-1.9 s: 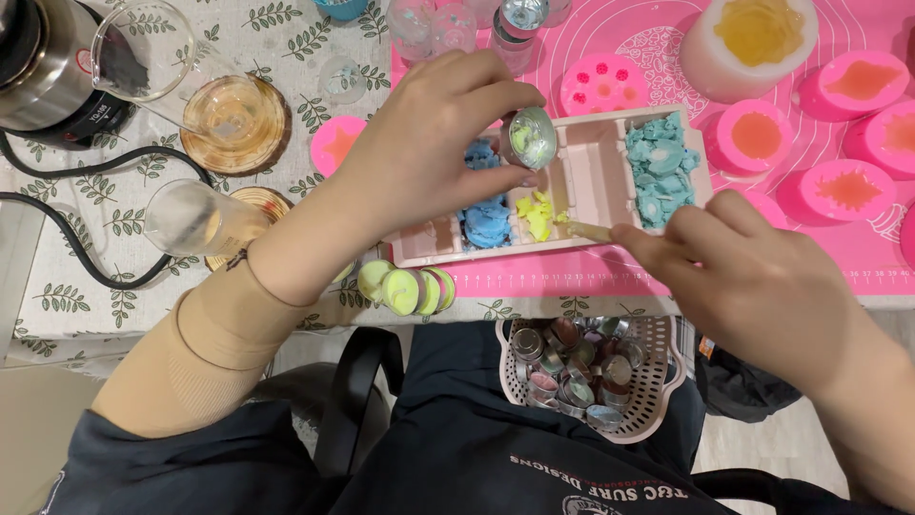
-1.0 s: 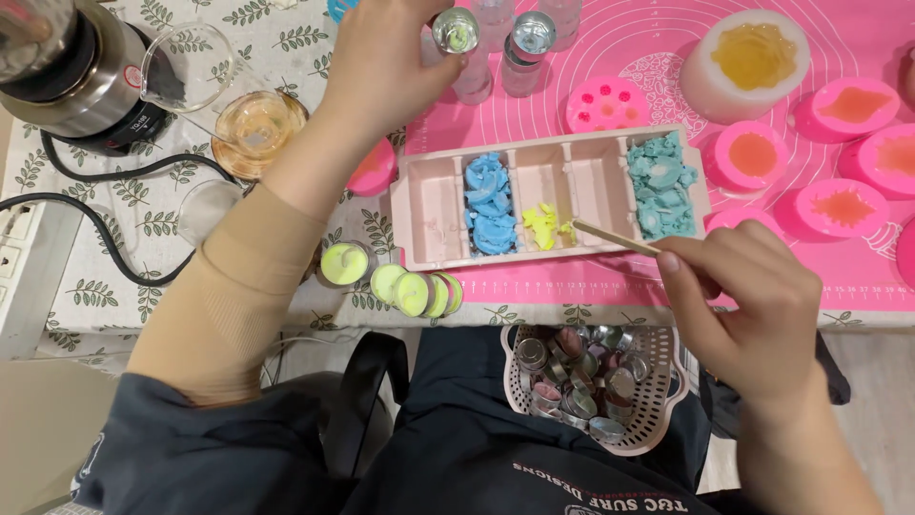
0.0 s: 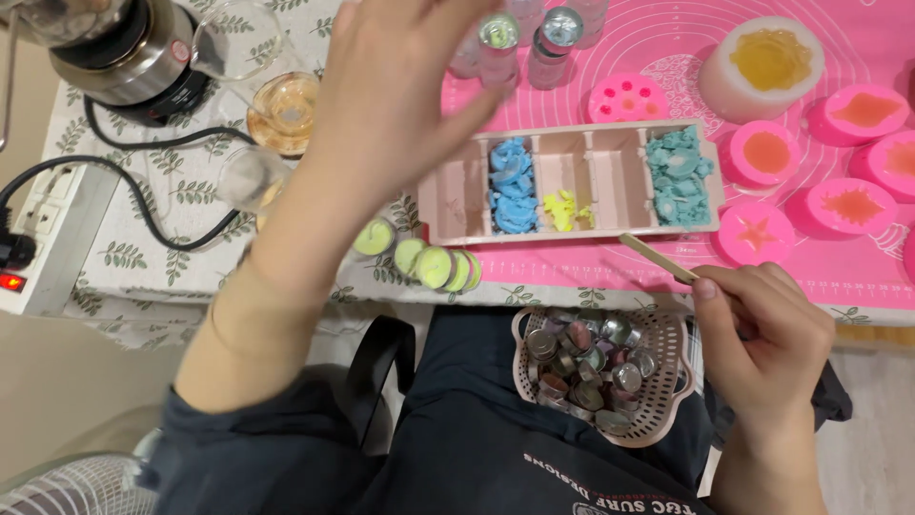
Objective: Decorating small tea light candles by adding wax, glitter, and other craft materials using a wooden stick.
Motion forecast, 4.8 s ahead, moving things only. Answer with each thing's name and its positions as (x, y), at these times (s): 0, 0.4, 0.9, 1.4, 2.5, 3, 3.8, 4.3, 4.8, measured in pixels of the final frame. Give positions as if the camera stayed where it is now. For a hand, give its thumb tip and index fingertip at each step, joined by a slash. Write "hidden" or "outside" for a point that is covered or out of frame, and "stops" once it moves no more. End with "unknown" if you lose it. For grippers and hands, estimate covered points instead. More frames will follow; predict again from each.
wooden craft stick: (669, 266) (660, 285) (689, 300) (681, 305) (689, 288) (668, 295) (692, 251) (670, 283) (650, 282)
yellow-green tea light in metal cup: (373, 236) (373, 236) (373, 236) (372, 225) (616, 281) stops
right hand: (701, 277)/(701, 281) (687, 303)/(688, 302) (719, 321)/(719, 321) (708, 327)/(709, 325) (715, 291)/(720, 289) (677, 285)/(666, 287) (706, 237)/(670, 255) (691, 290)/(679, 259) (665, 294)/(683, 290)

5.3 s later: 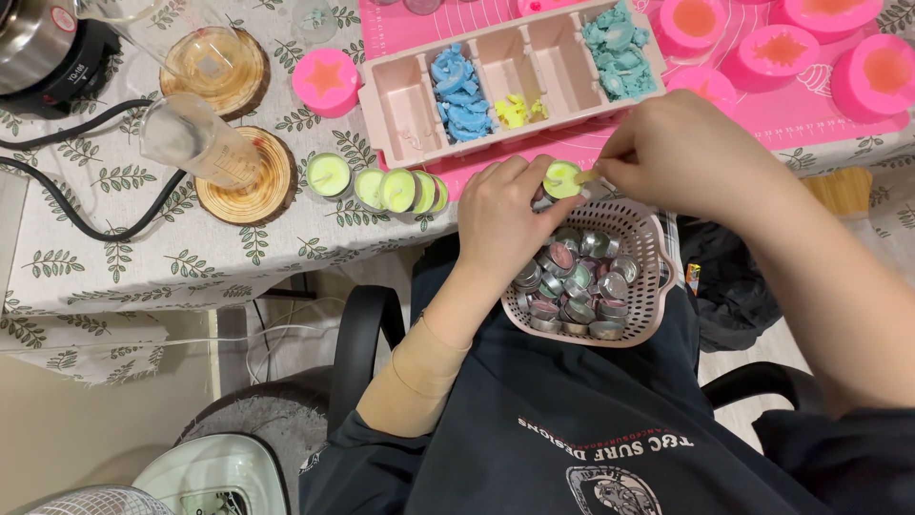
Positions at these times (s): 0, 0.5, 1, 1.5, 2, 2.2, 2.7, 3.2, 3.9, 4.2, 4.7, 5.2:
wooden craft stick: (590, 176) (597, 174) (593, 170) (595, 169) (584, 181) (584, 172) (587, 178) (583, 169) (584, 174) (578, 170) (569, 174) hidden
left hand: (581, 200)/(552, 162) (579, 201)/(551, 159) (578, 198)/(550, 158) (579, 198)/(550, 160) (573, 197)/(550, 160) (581, 203)/(549, 167) (581, 203)/(545, 178) (571, 202)/(547, 164) (569, 215)/(545, 159) (572, 205)/(542, 171) stops
right hand: (609, 170)/(610, 162) (617, 173)/(617, 162) (615, 166)/(610, 158) (611, 167)/(607, 164) (607, 201)/(599, 182) (609, 196)/(601, 174) (613, 197)/(610, 181) (608, 191)/(609, 173) (608, 189)/(609, 171) (607, 188)/(599, 169) (598, 187)/(592, 168) (590, 193)/(586, 175)

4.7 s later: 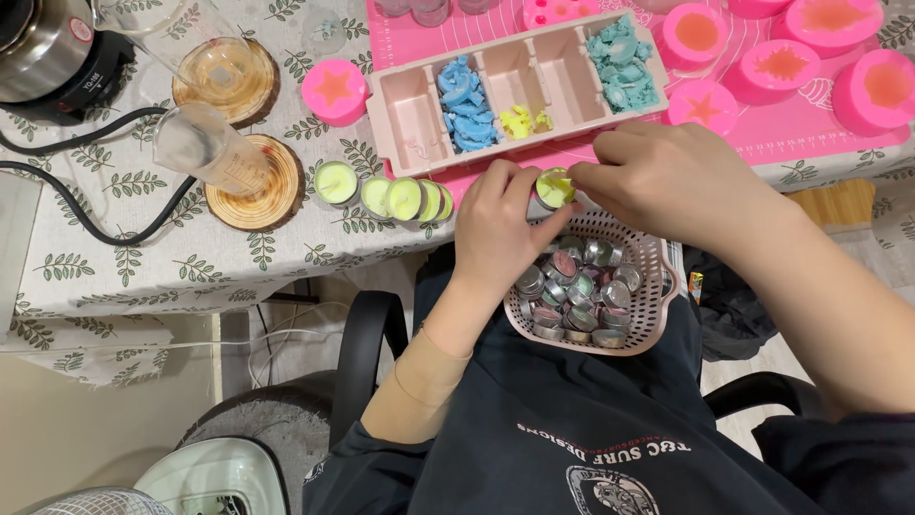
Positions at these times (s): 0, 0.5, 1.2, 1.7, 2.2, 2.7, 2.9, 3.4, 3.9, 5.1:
wooden craft stick: (566, 180) hidden hidden (570, 167) (573, 164) (571, 168) (565, 177) (580, 180) (579, 173) (598, 93)
yellow-green tea light in metal cup: (555, 189) (553, 187) (553, 183) (554, 187) (555, 184) (554, 190) (553, 191) (559, 191) (558, 190) (544, 96)
left hand: (571, 211)/(538, 172) (568, 209)/(541, 170) (569, 205)/(537, 165) (563, 207)/(543, 165) (567, 204)/(541, 169) (566, 212)/(543, 170) (566, 211)/(543, 170) (573, 215)/(539, 178) (573, 214)/(538, 178) (531, 117)/(542, 65)
right hand: (594, 193)/(589, 175) (586, 199)/(583, 181) (550, 156)/(550, 142) (587, 175)/(590, 162) (593, 176)/(595, 165) (587, 162)/(597, 150) (573, 178)/(583, 170) (599, 188)/(614, 177) (601, 177)/(602, 169) (601, 102)/(600, 84)

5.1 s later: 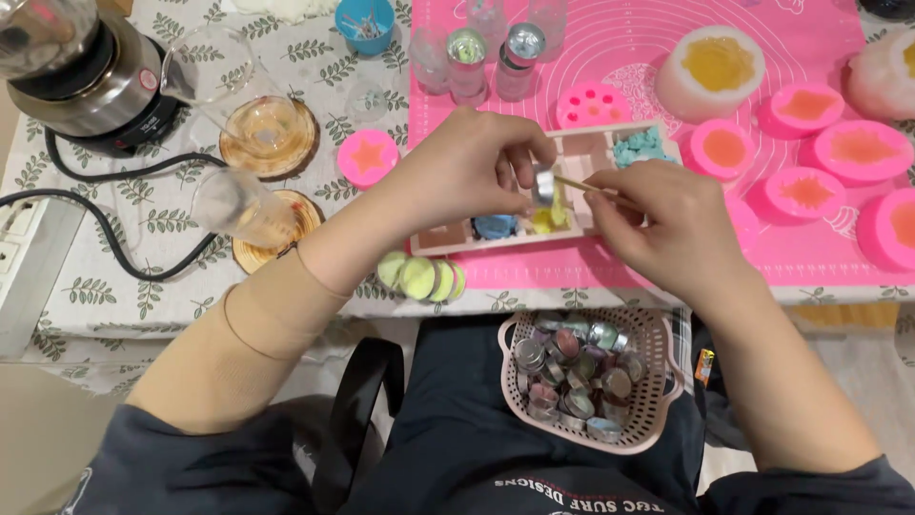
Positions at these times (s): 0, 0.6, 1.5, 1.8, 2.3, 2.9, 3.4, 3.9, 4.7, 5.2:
wooden craft stick: (595, 192) (594, 195) (579, 178) (567, 173) (564, 187) (576, 191) (582, 187) (585, 190) (586, 179) (574, 187)
yellow-green tea light in metal cup: (543, 187) (543, 184) (542, 182) (537, 182) (528, 186) (538, 177) (542, 172) (542, 168) (542, 161) (544, 175)
left hand: (529, 205)/(544, 159) (536, 207)/(541, 164) (534, 215)/(561, 167) (533, 221)/(560, 174) (511, 199)/(543, 175) (530, 200)/(581, 144) (517, 182)/(588, 132) (520, 179)/(558, 144) (524, 179)/(563, 131) (520, 192)/(562, 147)
right hand: (597, 200)/(597, 183) (594, 204)/(591, 186) (602, 203)/(596, 175) (610, 207)/(588, 169) (582, 206)/(588, 198) (591, 193)/(574, 191) (592, 189)/(577, 183) (590, 193)/(573, 189) (608, 201)/(606, 173) (611, 210)/(595, 182)

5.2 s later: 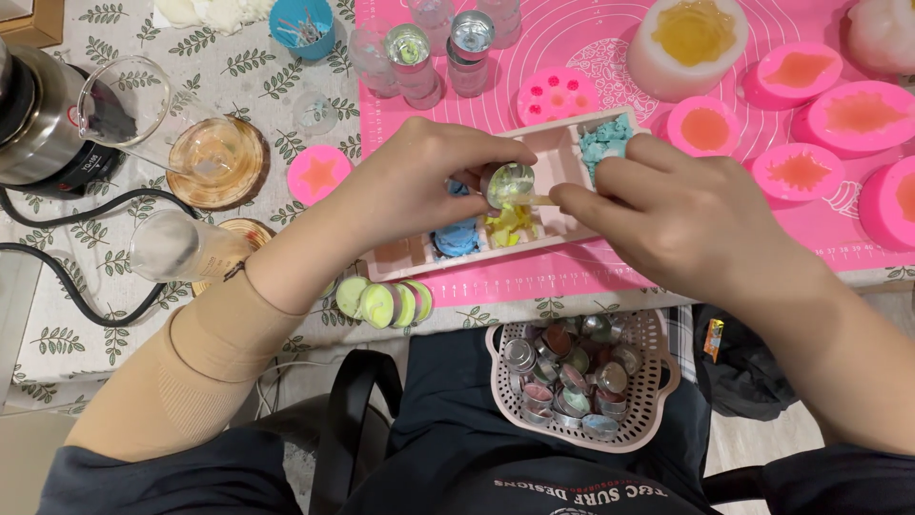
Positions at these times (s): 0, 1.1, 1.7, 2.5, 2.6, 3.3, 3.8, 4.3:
wooden craft stick: (543, 200) (549, 202) (563, 170) (552, 215) (542, 222) (558, 215) hidden hidden
yellow-green tea light in metal cup: (510, 186) (511, 180) (510, 179) (492, 169) (491, 168) (488, 164) (480, 204) (566, 336)
left hand: (487, 205)/(526, 153) (485, 199)/(523, 157) (499, 209)/(522, 154) (480, 199)/(506, 142) (481, 197)/(505, 140) (478, 199)/(501, 136) (493, 258)/(472, 164) (582, 376)/(549, 303)
right hand: (587, 222)/(565, 194) (575, 218)/(563, 198) (588, 172)/(582, 159) (597, 219)/(576, 200) (583, 234)/(558, 214) (609, 228)/(572, 206) (569, 201)/(574, 178) (583, 238)/(557, 220)

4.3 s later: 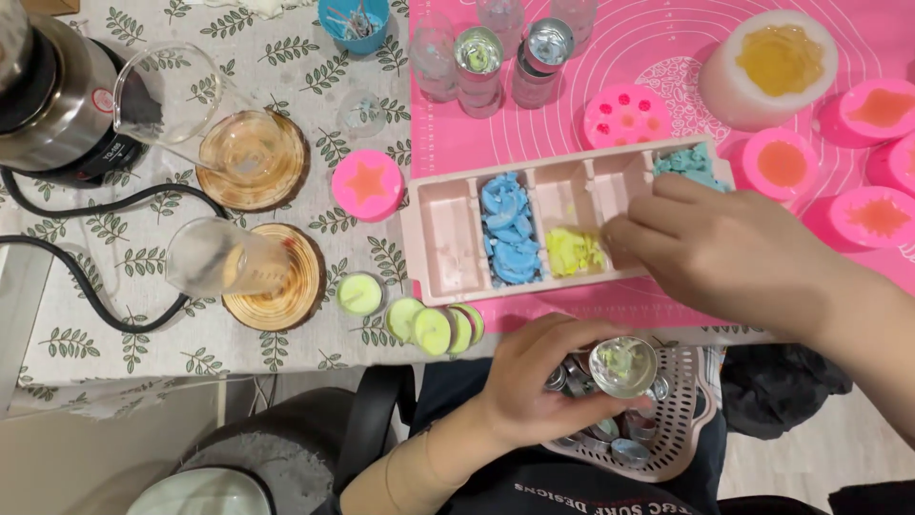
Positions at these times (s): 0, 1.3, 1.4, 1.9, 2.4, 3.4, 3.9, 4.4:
wooden craft stick: hidden (615, 263) (610, 271) (597, 235) (607, 247) (666, 308) (657, 300) (656, 296)
yellow-green tea light in metal cup: (623, 365) (625, 364) (626, 363) (623, 362) (626, 370) (447, 10) stops
left hand: (635, 406)/(609, 329) (639, 400)/(610, 336) (639, 401)/(609, 336) (634, 396)/(612, 332) (637, 405)/(624, 339) (457, 46)/outside (457, 52)/outside unknown
right hand: (642, 258)/(618, 236) (686, 304)/(631, 254) (688, 311)/(636, 261) (668, 274)/(627, 233) (672, 277)/(639, 242) (723, 324)/(721, 319) (707, 316)/(707, 316) (699, 312)/(698, 308)

